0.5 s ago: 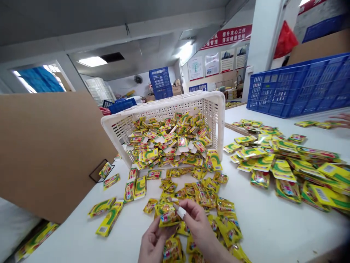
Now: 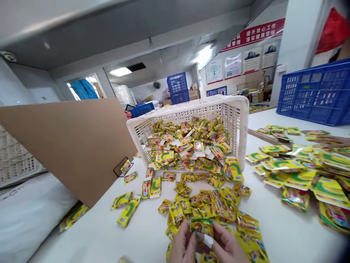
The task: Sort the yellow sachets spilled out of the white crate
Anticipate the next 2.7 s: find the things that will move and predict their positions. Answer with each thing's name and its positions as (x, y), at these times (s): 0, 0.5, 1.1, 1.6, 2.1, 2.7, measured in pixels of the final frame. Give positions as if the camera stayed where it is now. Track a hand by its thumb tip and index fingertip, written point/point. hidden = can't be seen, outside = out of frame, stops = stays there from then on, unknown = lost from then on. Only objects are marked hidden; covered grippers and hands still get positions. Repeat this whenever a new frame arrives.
yellow-green card packet: (201, 227) (236, 225) hidden hidden hidden hidden
yellow-green card packet: (146, 188) (149, 189) (204, 236) outside hidden hidden
left hand: (199, 233)/(203, 228) (149, 183)/(145, 185) outside/(217, 246) outside/(226, 261) (212, 244)/(210, 220) (186, 219)/(183, 200)
right hand: (203, 236)/(198, 224) (240, 233)/(235, 218) (211, 225)/(209, 227) outside unknown

